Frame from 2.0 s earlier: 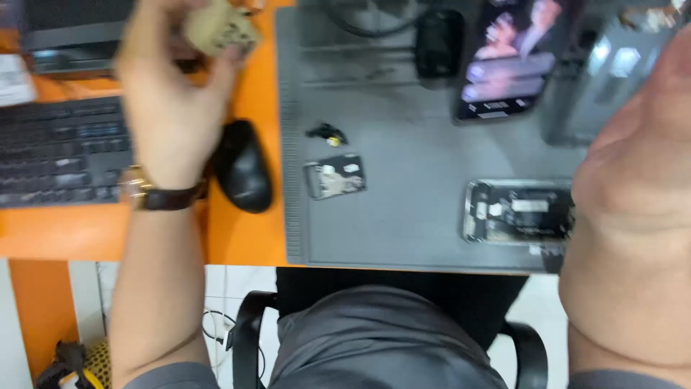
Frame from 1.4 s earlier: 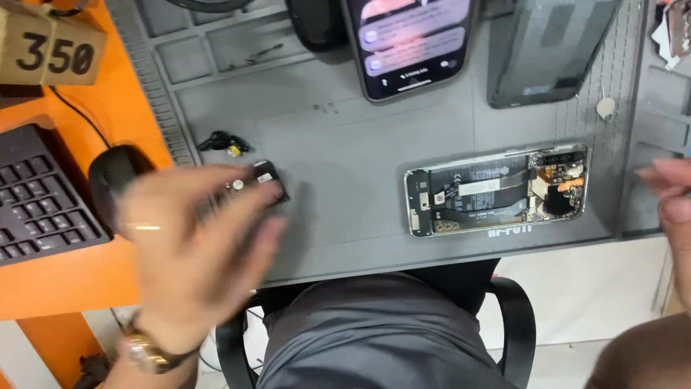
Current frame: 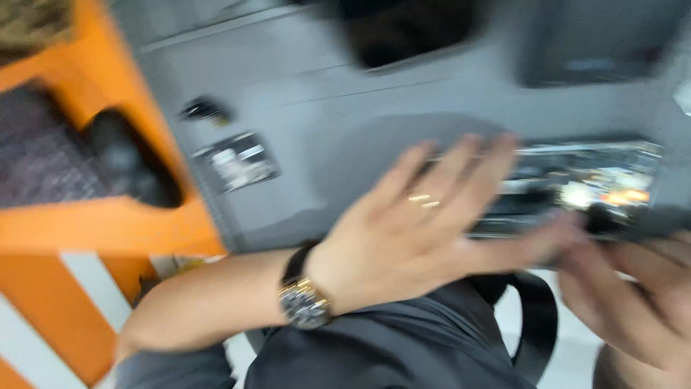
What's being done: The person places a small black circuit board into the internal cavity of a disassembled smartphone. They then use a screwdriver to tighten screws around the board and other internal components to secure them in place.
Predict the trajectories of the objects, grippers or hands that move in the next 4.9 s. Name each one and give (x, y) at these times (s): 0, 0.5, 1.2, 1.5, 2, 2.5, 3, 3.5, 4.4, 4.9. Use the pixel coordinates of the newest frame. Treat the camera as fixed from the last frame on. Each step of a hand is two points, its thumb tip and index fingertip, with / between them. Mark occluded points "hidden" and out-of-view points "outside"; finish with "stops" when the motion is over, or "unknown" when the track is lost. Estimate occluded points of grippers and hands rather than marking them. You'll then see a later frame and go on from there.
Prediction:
opened smartphone with exposed battery: (551, 189) (416, 178) (424, 166) (410, 196) (406, 217) (406, 217) (406, 217) (406, 217) (399, 219) (398, 218)
small black circuit board cover: (238, 162) (238, 162) (270, 159) (271, 153) (255, 137) (235, 137) (313, 207) (371, 247) (528, 221) (587, 211)
left hand: (537, 234)/(580, 216) (417, 214)/(371, 195) (251, 180)/(237, 147) (243, 169)/(255, 170) (210, 167)/(228, 148) (194, 161)/(199, 133) (292, 226)/(296, 204) (317, 282)/(334, 282) (362, 278)/(352, 202) (362, 295)/(377, 208)
right hand: (568, 262)/(574, 247) (529, 223)/(539, 190) (377, 258)/(438, 123) (396, 289)/(382, 171) (438, 251)/(450, 197) (455, 237)/(465, 193) (410, 243)/(427, 211) (412, 282)/(396, 276) unknown

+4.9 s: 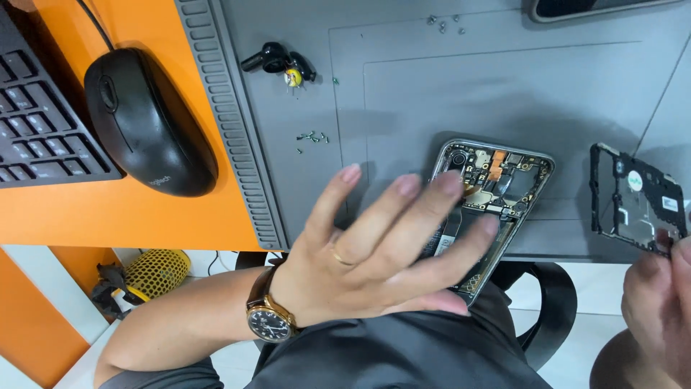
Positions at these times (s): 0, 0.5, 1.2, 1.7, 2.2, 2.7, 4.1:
opened smartphone with exposed battery: (483, 221) (481, 223) (482, 224) (478, 223) (477, 223) (486, 221) (473, 237)
small black circuit board cover: (639, 201) (614, 210) (505, 197) (498, 186) (495, 180) (497, 173) (496, 174)
left hand: (480, 328)/(487, 217) (491, 358)/(518, 211) (451, 268)/(449, 186) (452, 232)/(446, 181) (475, 251)/(449, 155) (473, 320)/(479, 208) (495, 311)/(509, 194)
right hand: (639, 257)/(666, 241) (631, 262)/(663, 232) (536, 261)/(535, 232) (512, 227)/(526, 203) (517, 222)/(515, 200) (524, 241)/(528, 188) (521, 281)/(542, 212)

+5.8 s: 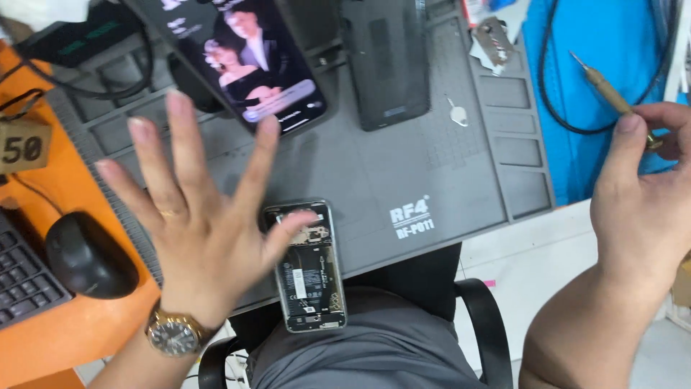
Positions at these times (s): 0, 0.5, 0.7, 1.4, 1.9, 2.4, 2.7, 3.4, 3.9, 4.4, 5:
gold and yellow precision screwdriver: (618, 102) (488, 139) (433, 155) (227, 215) (212, 253) (272, 270) (279, 269) (284, 270) (304, 262) (311, 265) (302, 266)
left hand: (324, 224)/(269, 119) (263, 248)/(206, 150) (229, 294)/(179, 207) (179, 309)/(181, 270) (186, 282)/(172, 262) (227, 280)/(226, 269) (225, 281)/(226, 271) (244, 283)/(232, 275) (247, 276)/(232, 273) (233, 274)/(235, 277) (233, 275)/(233, 278)

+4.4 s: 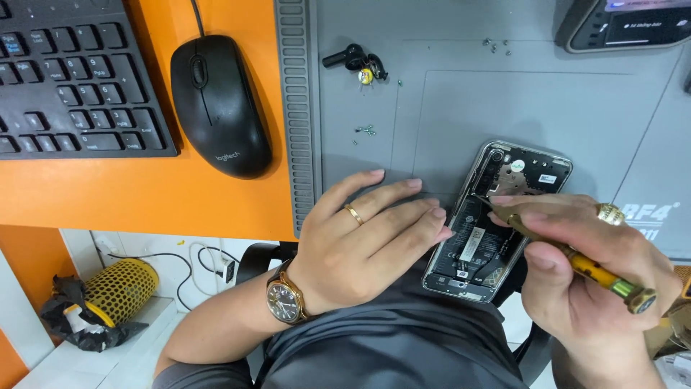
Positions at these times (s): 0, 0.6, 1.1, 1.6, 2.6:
opened smartphone with exposed battery: (497, 221) (496, 222) (496, 222) (489, 226) (481, 229)
gold and yellow precision screwdriver: (564, 252) (562, 251) (556, 252) (540, 248) (541, 203)
left hand: (445, 222)/(436, 224) (443, 223)/(434, 225) (448, 228)/(433, 222) (449, 250)/(422, 239) (404, 226)/(409, 234)
right hand: (533, 234)/(532, 218) (530, 233)/(535, 216) (520, 237)/(523, 217) (507, 245)/(506, 212) (495, 235)/(546, 200)

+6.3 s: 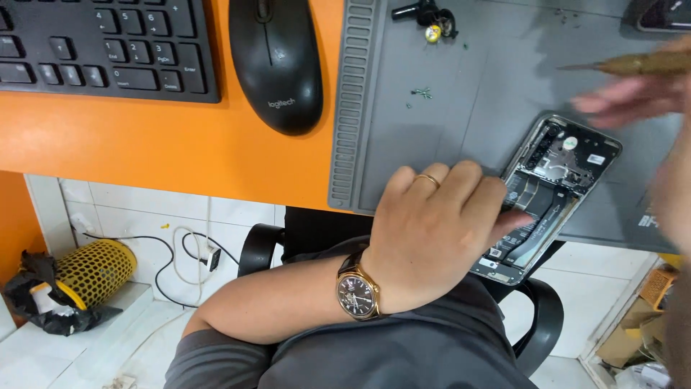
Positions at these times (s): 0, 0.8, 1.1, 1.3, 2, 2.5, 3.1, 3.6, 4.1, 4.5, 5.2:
opened smartphone with exposed battery: (542, 198) (549, 190) (554, 191) (557, 191) (558, 191) (557, 189) (522, 233) (531, 259) (538, 202) (513, 181) (512, 164)
gold and yellow precision screwdriver: (659, 64) (674, 97) outside (685, 133) (686, 131) (684, 134) hidden hidden hidden (563, 76) (621, 131)
left hand: (533, 217)/(478, 209) (541, 209)/(477, 208) (548, 208)/(480, 205) (549, 207)/(482, 205) (548, 207)/(482, 205) (547, 207)/(481, 204) (525, 224)/(495, 186) (533, 306)/(541, 261) (531, 269)/(547, 263) (460, 246)/(486, 221) (506, 158)/(505, 113)
right hand: (683, 118)/(601, 97) outside/(613, 102) outside/(685, 123) outside/(676, 125) outside/(679, 121) outside/(678, 124) (561, 156)/(608, 163) (649, 130)/(632, 150) (575, 121)/(648, 150) (524, 81)/(539, 66) (678, 132)/(627, 106)

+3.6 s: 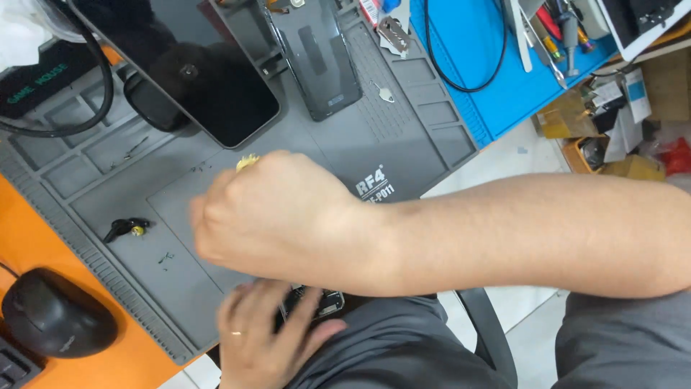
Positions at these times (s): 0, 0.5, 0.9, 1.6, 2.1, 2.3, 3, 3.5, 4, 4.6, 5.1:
opened smartphone with exposed battery: (311, 292) (269, 264) (226, 275) (186, 283) (211, 263) (214, 261) (223, 254) stops
gold and yellow precision screwdriver: hidden hidden (204, 203) (227, 220) (302, 201) (303, 202) (320, 177) (305, 194) (306, 193) (305, 191) (307, 198)
left hand: (343, 318)/(315, 288) (299, 305)/(296, 297) (234, 335)/(235, 307) (182, 282)/(165, 260) (218, 268)/(218, 257) (224, 266)/(224, 260) (211, 267)/(210, 263) (205, 272)/(208, 258) (202, 271)/(204, 262) stops
right hand: (242, 207)/(244, 222) (245, 209)/(282, 198) (193, 218)/(195, 205) (227, 214)/(226, 203) (307, 200)/(307, 188) (308, 199)/(308, 190) (321, 177)/(324, 167) (288, 201)/(299, 188) (290, 200)/(301, 185) (291, 194)/(304, 184) (287, 210)/(299, 194)

